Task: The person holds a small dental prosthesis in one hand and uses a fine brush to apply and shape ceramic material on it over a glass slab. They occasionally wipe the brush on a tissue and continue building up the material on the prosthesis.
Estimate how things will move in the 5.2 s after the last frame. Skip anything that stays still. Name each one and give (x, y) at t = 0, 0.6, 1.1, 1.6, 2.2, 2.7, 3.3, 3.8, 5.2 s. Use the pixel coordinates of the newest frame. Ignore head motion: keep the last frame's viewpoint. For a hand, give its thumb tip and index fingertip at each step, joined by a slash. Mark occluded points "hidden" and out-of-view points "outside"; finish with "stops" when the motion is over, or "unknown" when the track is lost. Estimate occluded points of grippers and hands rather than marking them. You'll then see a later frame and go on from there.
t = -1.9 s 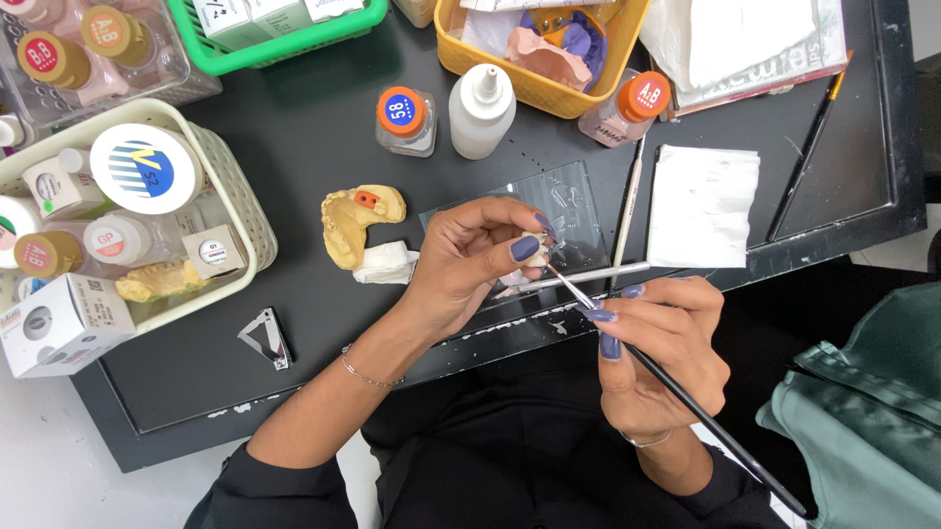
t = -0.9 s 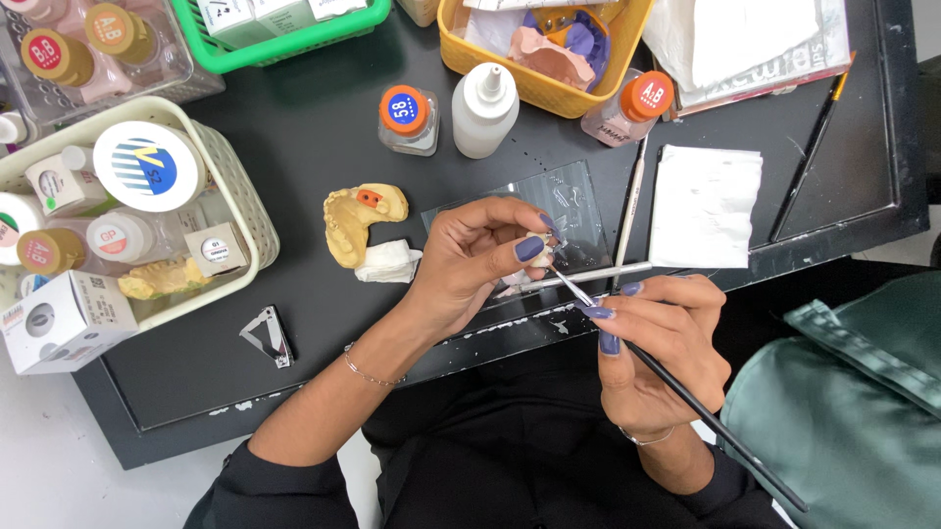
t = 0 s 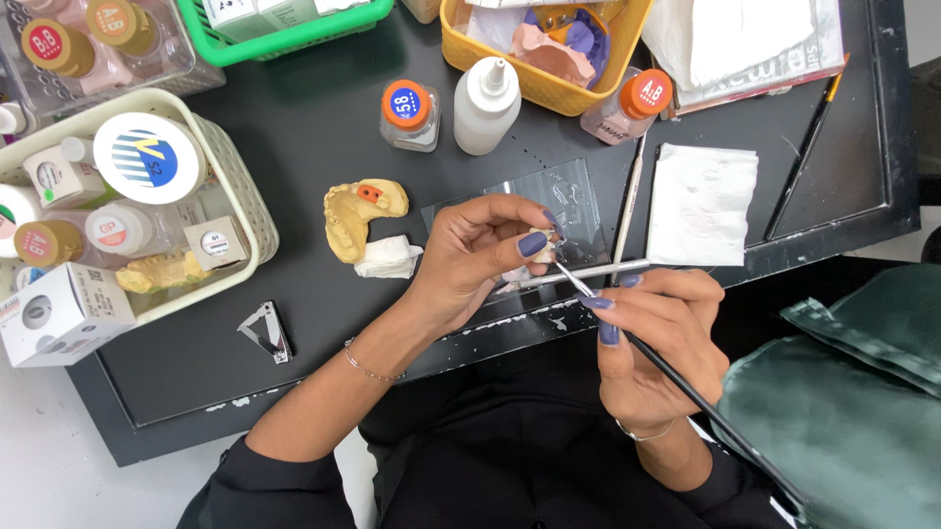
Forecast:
small dental prosthesis: (544, 247) (543, 247) (543, 248) (507, 240) (496, 237) (493, 234) (494, 248) (521, 259) (534, 246)
long black-handled fine brush: (670, 376) (674, 381) (674, 372) (714, 254) (704, 282) (685, 337) (641, 336) (632, 345) (813, 321)
folded white tissue: (701, 206) (701, 206) (701, 206) (677, 204) (673, 208) (626, 273) (578, 260) (578, 260) (773, 203)
left hand: (532, 244)/(541, 223) (534, 243)/(542, 225) (530, 244)/(540, 225) (496, 248)/(499, 220) (488, 241)/(490, 214) (485, 242)/(488, 213) (485, 258)/(484, 226) (515, 272)/(515, 239) (527, 255)/(537, 228)
right hand: (601, 315)/(604, 300) (604, 321)/(606, 308) (621, 313)/(623, 297) (688, 218)/(739, 204) (674, 236)/(720, 242) (641, 264)/(689, 283) (602, 259)/(642, 268) (584, 278)/(637, 299) (800, 280)/(844, 232)

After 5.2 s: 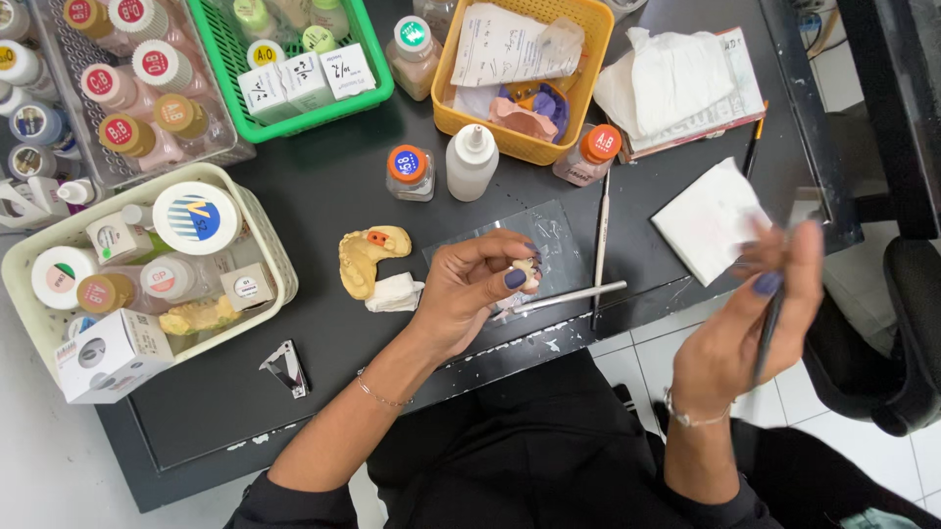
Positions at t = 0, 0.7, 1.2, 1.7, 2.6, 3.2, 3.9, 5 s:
long black-handled fine brush: (770, 316) (679, 385) (679, 386) (678, 381) (684, 382) (686, 381) (703, 362) (652, 343)
left hand: (519, 281)/(527, 257) (518, 282)/(525, 259) (519, 281)/(526, 258) (517, 280)/(526, 259) (517, 281)/(525, 258) (517, 282)/(525, 258) (505, 267)/(522, 244) (505, 262)/(506, 244)
right hand: (753, 281)/(781, 239) (591, 338)/(588, 321) (590, 336)/(586, 321) (592, 333)/(588, 319) (592, 333)/(587, 320) (595, 331)/(591, 318) (636, 316)/(652, 303) (619, 317)/(610, 308)

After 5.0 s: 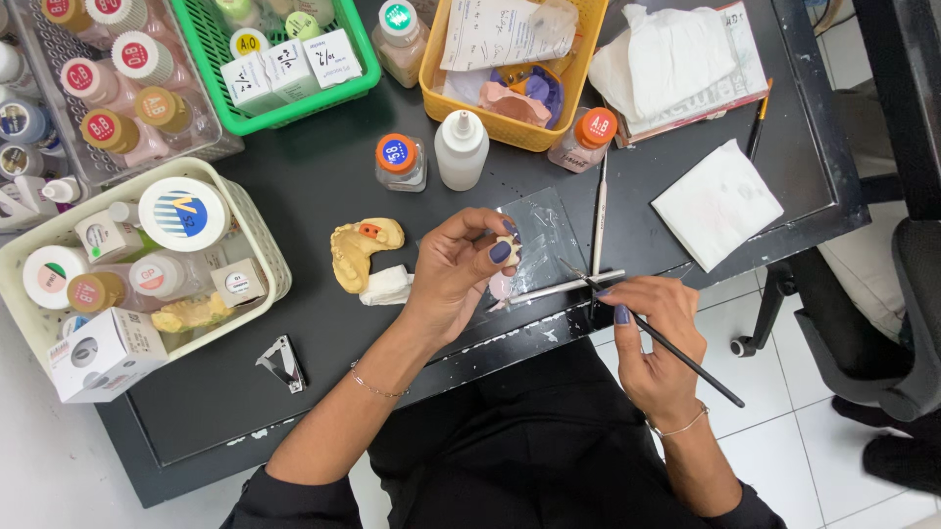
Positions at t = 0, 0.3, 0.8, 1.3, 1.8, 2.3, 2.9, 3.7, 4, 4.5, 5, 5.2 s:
small dental prosthesis: (509, 251) (509, 252) (499, 252) (497, 250) (497, 248) (489, 244) (491, 240) (508, 233) (513, 235) stops
long black-handled fine brush: (653, 332) (653, 327) (625, 305) (598, 299) (606, 288) (676, 298) (670, 296) (638, 307) (645, 285) (630, 283) (629, 284) (623, 283)
left hand: (502, 253)/(502, 235) (502, 253)/(503, 234) (495, 252)/(494, 235) (490, 250)/(490, 233) (491, 249)/(491, 232) (482, 242)/(482, 226) (485, 239)/(485, 222) (500, 235)/(500, 218) (504, 234)/(507, 217) stops
right hand: (618, 306)/(609, 298) (617, 303)/(612, 291) (594, 284)/(592, 265) (576, 283)/(573, 264) (583, 273)/(590, 257) (654, 275)/(656, 258) (658, 291)/(664, 265) (616, 295)/(610, 285) (609, 276)/(598, 275) (587, 274)/(584, 272) (582, 273)/(579, 271) (577, 272)/(575, 272)

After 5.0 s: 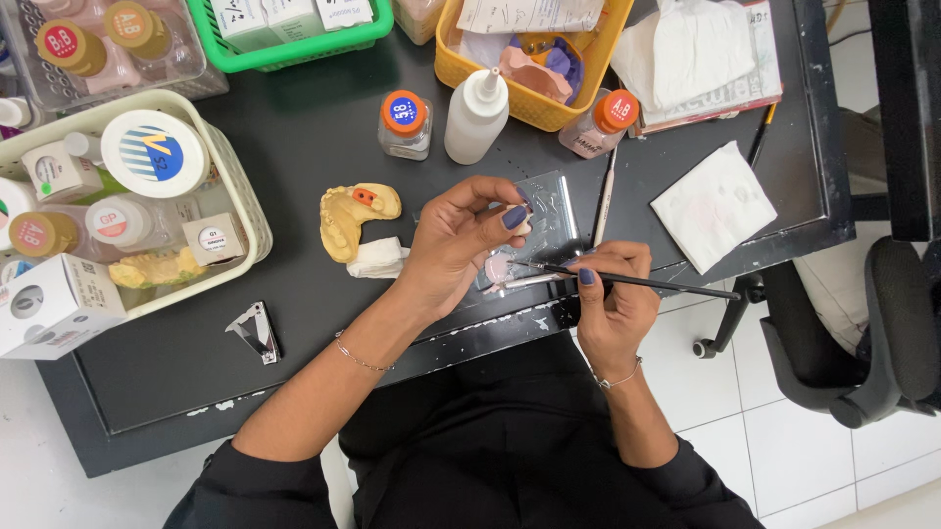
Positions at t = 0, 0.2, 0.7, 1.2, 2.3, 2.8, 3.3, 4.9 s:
small dental prosthesis: (522, 222) (516, 220) (487, 217) (458, 207) (450, 202) (482, 223) (514, 229) (532, 226)
long black-handled fine brush: (622, 279) (616, 278) (603, 275) (583, 265) (591, 277) (611, 282) (622, 277) (627, 289)
left hand: (511, 220)/(515, 199) (506, 220)/(510, 200) (478, 216)/(481, 199) (449, 202)/(451, 186) (441, 196)/(445, 174) (469, 225)/(472, 199) (502, 227)/(505, 205) (521, 225)/(527, 202)
right hand: (576, 264)/(572, 262) (571, 263)/(569, 262) (556, 268)/(549, 264) (553, 261)/(537, 256) (554, 257)/(547, 244) (575, 259)/(569, 241) (576, 267)/(567, 268) (577, 271)/(568, 272)

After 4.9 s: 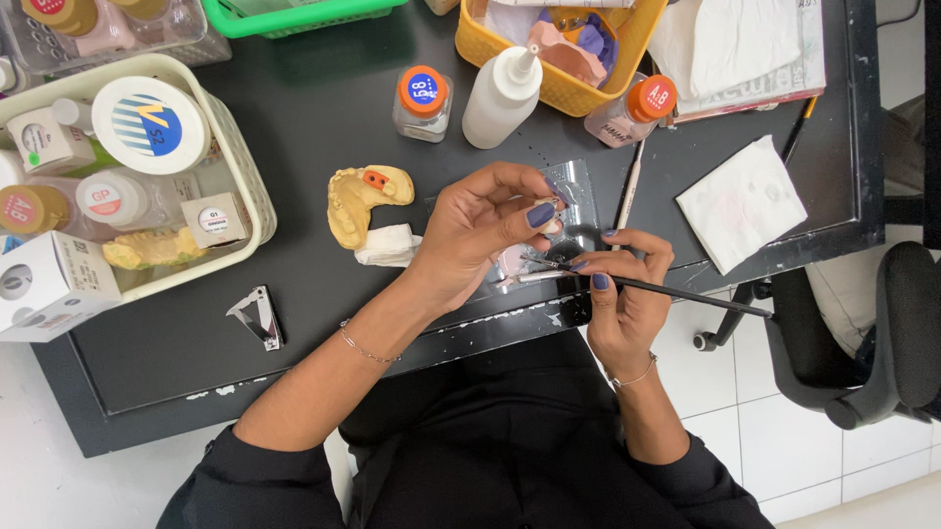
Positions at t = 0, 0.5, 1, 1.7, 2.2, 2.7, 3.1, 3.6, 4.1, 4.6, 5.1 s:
small dental prosthesis: (550, 217) (550, 217) (544, 215) (548, 241) (553, 250) (557, 252) stops
long black-handled fine brush: (644, 287) (643, 285) (663, 302) (706, 350) (693, 349) (691, 348) (691, 347) (689, 352) (687, 359) (695, 363) (696, 363)
left hand: (539, 217)/(545, 192) (538, 216)/(542, 189) (532, 215)/(534, 190) (541, 243)/(542, 212) (541, 250)/(549, 223) (544, 251)/(556, 229) (545, 251)/(558, 230) (546, 252)/(558, 230) (547, 251)/(562, 230) stops
right hand: (592, 266)/(582, 266) (590, 264)/(580, 263) (629, 286)/(634, 280) (653, 322)/(672, 315) (635, 320)/(655, 310) (634, 319)/(653, 311) (627, 312)/(646, 305) (627, 316)/(646, 309) (621, 317)/(640, 316) (634, 321)/(653, 317) (630, 320)/(647, 313)

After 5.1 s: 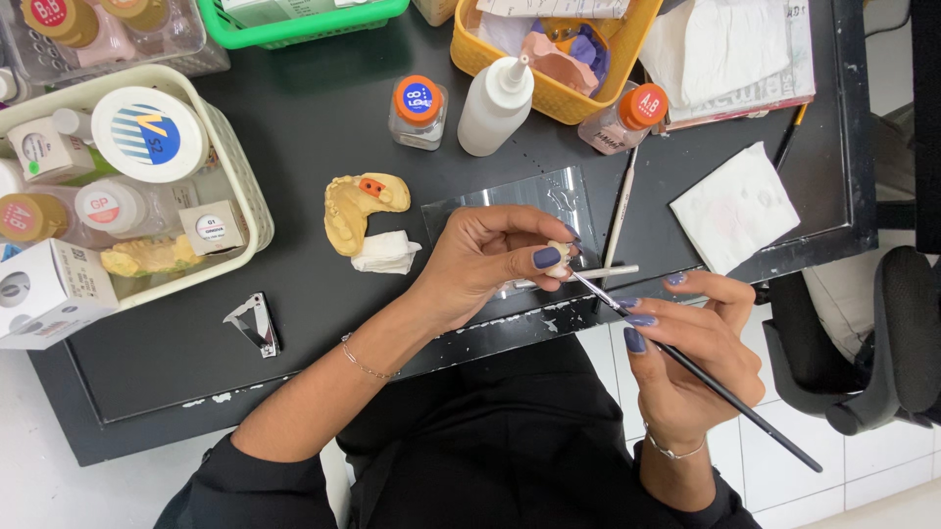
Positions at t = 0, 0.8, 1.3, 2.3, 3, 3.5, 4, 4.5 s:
long black-handled fine brush: (691, 367) (717, 378) (716, 382) (722, 384) (722, 389) (726, 387) (731, 395) (740, 399)
right hand: (625, 324)/(642, 318) (661, 337)/(666, 317) (642, 335)/(638, 316) (644, 335)/(640, 317) (640, 331)/(636, 319) (646, 331)/(641, 318) (651, 337)/(645, 323) (658, 339)/(651, 325)

